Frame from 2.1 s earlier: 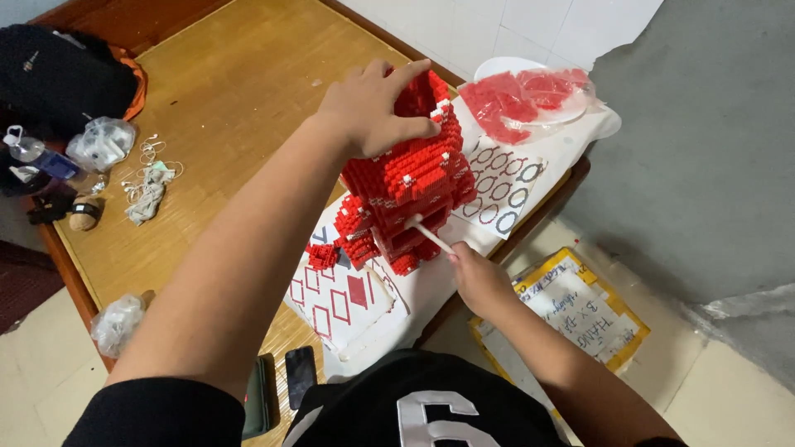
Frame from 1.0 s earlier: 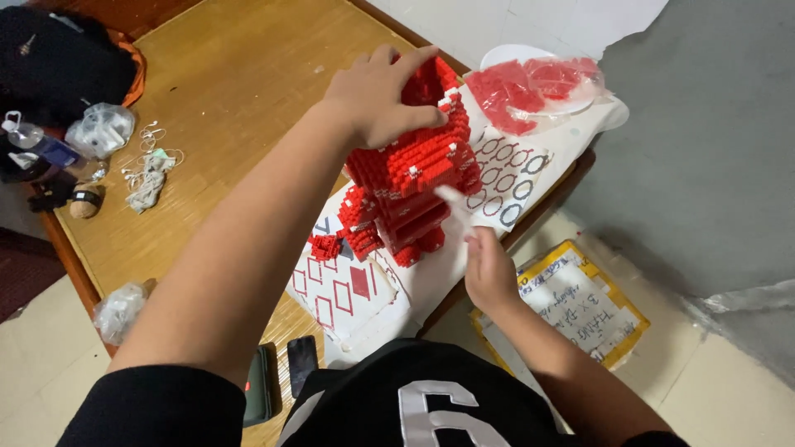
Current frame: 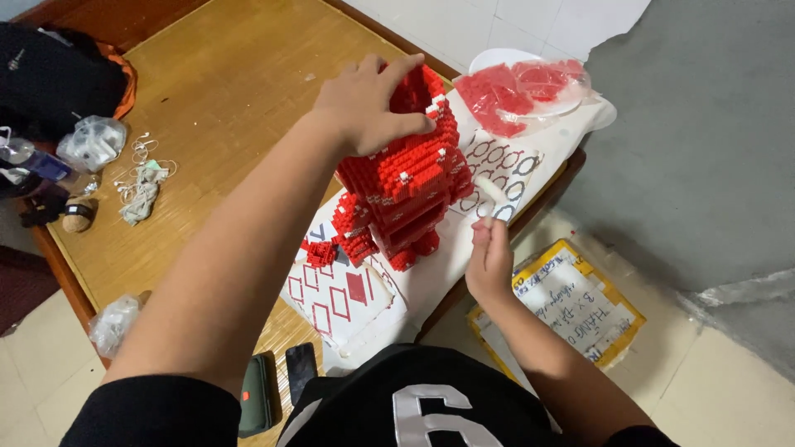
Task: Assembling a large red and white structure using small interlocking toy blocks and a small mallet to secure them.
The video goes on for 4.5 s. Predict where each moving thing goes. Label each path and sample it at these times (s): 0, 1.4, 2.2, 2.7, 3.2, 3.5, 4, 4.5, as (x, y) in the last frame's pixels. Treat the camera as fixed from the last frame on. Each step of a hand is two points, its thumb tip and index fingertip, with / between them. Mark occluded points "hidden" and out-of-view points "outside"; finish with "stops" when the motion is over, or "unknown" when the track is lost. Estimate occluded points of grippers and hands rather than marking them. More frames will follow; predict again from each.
small white mallet: (492, 207) (409, 226) (477, 198) (500, 199) (502, 194) (476, 203) (481, 215) (479, 209)
right hand: (475, 227)/(465, 228) (436, 242)/(437, 238) (480, 221)/(464, 233) (486, 215)/(472, 212) (495, 207)/(471, 208) (468, 224)/(453, 217) (488, 239)/(470, 246) (489, 240)/(478, 249)

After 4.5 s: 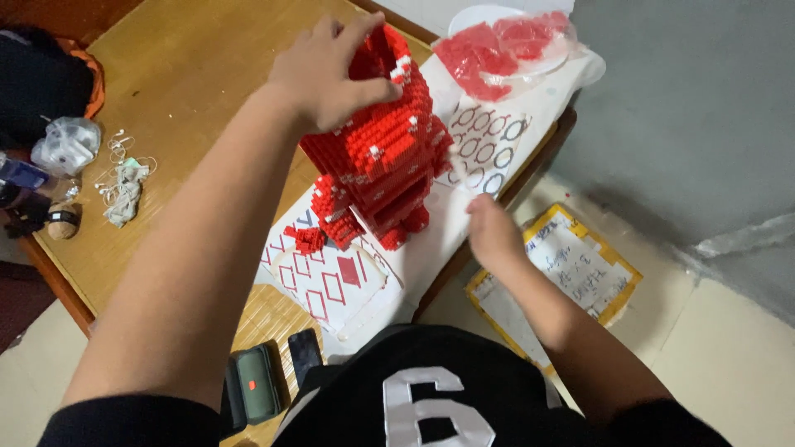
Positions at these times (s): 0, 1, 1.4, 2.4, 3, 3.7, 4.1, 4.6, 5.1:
small white mallet: (466, 180) (434, 232) (468, 264) (409, 214) (390, 231) (413, 290) (478, 254) (483, 160) (448, 177)
left hand: (394, 91)/(378, 14) (397, 92)/(380, 13) (403, 71)/(380, 17) (359, 115)/(331, 45) (362, 115)/(333, 42) (359, 118)/(334, 45) (382, 150)/(289, 41) (371, 141)/(317, 77) (366, 139)/(316, 75)
right hand: (478, 212)/(467, 222) (459, 242)/(447, 258) (480, 273)/(483, 294) (430, 243)/(422, 246) (414, 250)/(426, 260) (433, 270)/(436, 291) (494, 263)/(494, 278) (490, 189)/(485, 192) (465, 203)/(451, 215)

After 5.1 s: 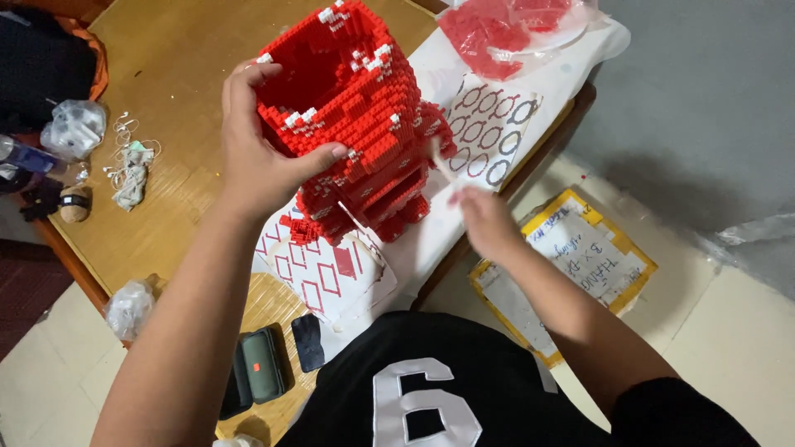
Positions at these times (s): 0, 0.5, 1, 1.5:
small white mallet: (445, 170) (450, 183) (403, 56) (318, 33)
left hand: (340, 142)/(282, 71) (341, 144)/(223, 34) (322, 134)/(256, 65) (330, 133)/(267, 72)
right hand: (462, 198)/(447, 210) (465, 204)/(462, 228) (444, 117)/(436, 143) (367, 101)/(358, 106)

